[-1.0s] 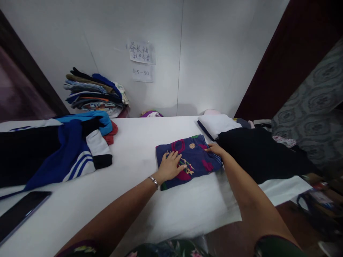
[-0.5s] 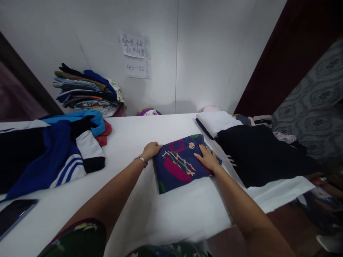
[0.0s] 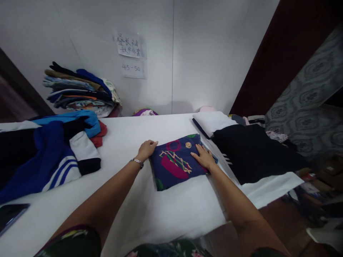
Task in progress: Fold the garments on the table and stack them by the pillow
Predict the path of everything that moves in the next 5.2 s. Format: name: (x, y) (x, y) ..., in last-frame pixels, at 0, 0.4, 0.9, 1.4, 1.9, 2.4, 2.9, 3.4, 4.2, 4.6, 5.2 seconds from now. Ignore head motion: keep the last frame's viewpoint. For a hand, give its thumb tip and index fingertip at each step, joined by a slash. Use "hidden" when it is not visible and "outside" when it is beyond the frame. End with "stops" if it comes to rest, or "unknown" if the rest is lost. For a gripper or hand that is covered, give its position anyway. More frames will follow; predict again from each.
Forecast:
left hand: (158, 142)/(156, 146) (175, 167)/(171, 155) (175, 167)/(171, 155) (175, 166)/(172, 154) (168, 183)/(175, 165) (166, 182)/(174, 167) (163, 182)/(174, 166) (175, 170)/(173, 156) (176, 171)/(173, 156) (157, 155)/(153, 151) (157, 154)/(153, 152)

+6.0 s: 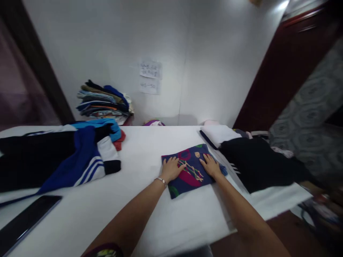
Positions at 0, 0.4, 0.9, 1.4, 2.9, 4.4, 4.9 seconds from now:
navy garment with colorful print: (190, 170) (189, 169) (192, 167) (185, 167) (166, 172) (167, 173) (164, 174)
left hand: (186, 164)/(179, 159) (179, 162)/(175, 157) (168, 163)/(160, 160) (167, 162)/(162, 154) (146, 171)/(140, 163) (150, 166)/(146, 165) (148, 168)/(150, 168)
right hand: (200, 159)/(203, 154) (208, 163)/(209, 156) (219, 178)/(218, 178) (211, 176)/(207, 176) (162, 164)/(167, 157) (181, 198)/(179, 195) (186, 174)/(177, 173)

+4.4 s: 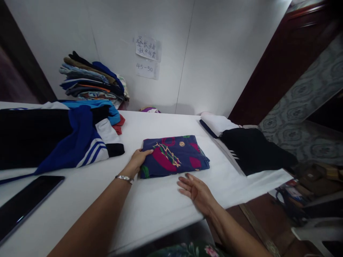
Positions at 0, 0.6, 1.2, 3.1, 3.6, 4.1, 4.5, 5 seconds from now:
navy garment with colorful print: (174, 156) (173, 155) (169, 153) hidden (223, 119) (223, 122) stops
right hand: (189, 177)/(185, 176) (191, 157)/(182, 157) (181, 154)/(176, 153) unknown

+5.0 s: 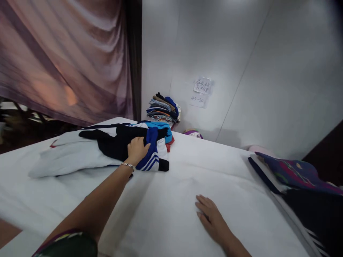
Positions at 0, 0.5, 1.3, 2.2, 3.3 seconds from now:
blue jacket with white stripes: (150, 150) (151, 151) (177, 164) (149, 163) (149, 163)
white zip jacket with black sleeves: (105, 148) (105, 148) (105, 148) (128, 139) (247, 203)
left hand: (150, 144)/(145, 140) (154, 147)/(154, 148) (178, 159)/(174, 163) (137, 130)/(136, 130) (207, 192)/(210, 182)
right hand: (199, 214)/(194, 204) (199, 213)/(194, 204) (200, 213)/(195, 205) (201, 213)/(195, 205) (270, 204)/(257, 195)

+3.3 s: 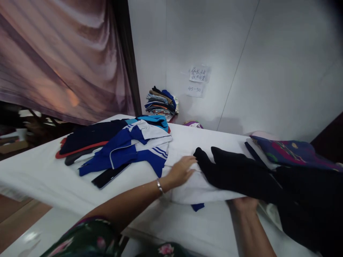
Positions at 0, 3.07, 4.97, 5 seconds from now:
white zip jacket with black sleeves: (225, 177) (199, 179) (196, 183) (194, 184)
left hand: (193, 171)/(197, 163) (180, 156)/(179, 155) (186, 170)/(187, 163) (186, 171)/(187, 164)

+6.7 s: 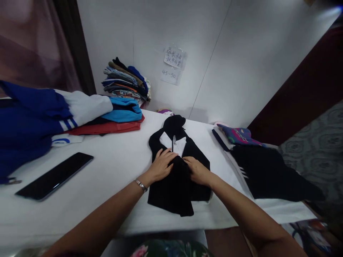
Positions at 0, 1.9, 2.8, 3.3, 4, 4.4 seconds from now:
white zip jacket with black sleeves: (178, 173) (176, 165) (176, 143) (177, 150) (188, 151) (192, 160)
right hand: (186, 172)/(178, 164) (238, 165)/(234, 153) (201, 114)/(203, 113) (178, 162)/(175, 152) (226, 167)/(225, 165) (227, 182)/(230, 186)

